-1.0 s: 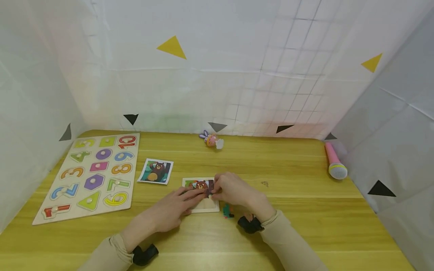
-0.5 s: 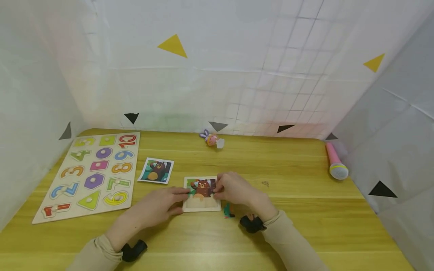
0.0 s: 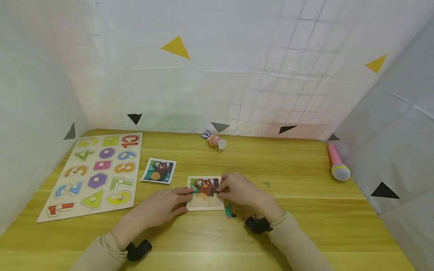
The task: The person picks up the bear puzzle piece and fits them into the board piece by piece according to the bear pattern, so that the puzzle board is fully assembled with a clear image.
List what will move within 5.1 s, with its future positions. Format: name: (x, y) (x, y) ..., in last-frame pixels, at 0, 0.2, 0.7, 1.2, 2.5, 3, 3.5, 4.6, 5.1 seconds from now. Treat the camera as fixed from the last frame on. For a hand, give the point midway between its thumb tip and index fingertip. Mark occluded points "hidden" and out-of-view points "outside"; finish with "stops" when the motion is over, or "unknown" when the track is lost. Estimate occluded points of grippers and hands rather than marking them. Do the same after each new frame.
teal-green jigsaw piece: (231, 212) (231, 212) (231, 212) (231, 212) (230, 211) (231, 211) (219, 201) (199, 197) (195, 198)
right hand: (221, 195) (224, 195) (238, 200) (239, 210) (238, 214) (238, 214) (227, 206) (207, 201) (204, 201)

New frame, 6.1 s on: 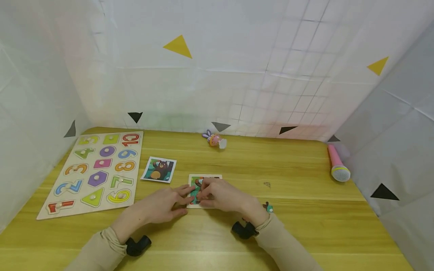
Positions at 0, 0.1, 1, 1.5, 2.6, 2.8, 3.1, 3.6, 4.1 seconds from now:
orange and brown jigsaw piece: (250, 219) (250, 219) (250, 219) (250, 219) (250, 219) (250, 219) (250, 218) (249, 214) (247, 210)
right hand: (202, 203) (203, 203) (210, 198) (214, 198) (254, 210) (254, 213) (255, 218) (255, 216) (253, 212)

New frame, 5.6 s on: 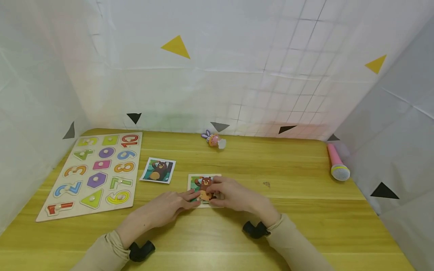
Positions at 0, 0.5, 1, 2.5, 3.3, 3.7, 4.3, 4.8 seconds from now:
dark brown and teal jigsaw piece: (268, 212) (268, 212) (268, 212) (268, 212) (268, 212) (268, 209) (268, 205) (266, 201)
left hand: (199, 206) (201, 204) (201, 203) (207, 204) stops
right hand: (212, 200) (210, 202) (213, 201) (221, 200) (262, 199) (270, 205) (270, 206) (270, 202)

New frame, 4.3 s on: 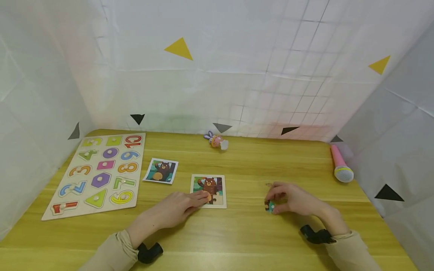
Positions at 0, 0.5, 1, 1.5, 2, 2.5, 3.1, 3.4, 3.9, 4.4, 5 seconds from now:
dark brown and teal jigsaw piece: (270, 206) (268, 202) (267, 201) (262, 200) (238, 193) (222, 197) (219, 199) stops
right hand: (272, 207) (272, 203) (273, 204) (268, 203) (245, 197) (229, 200) (224, 200) stops

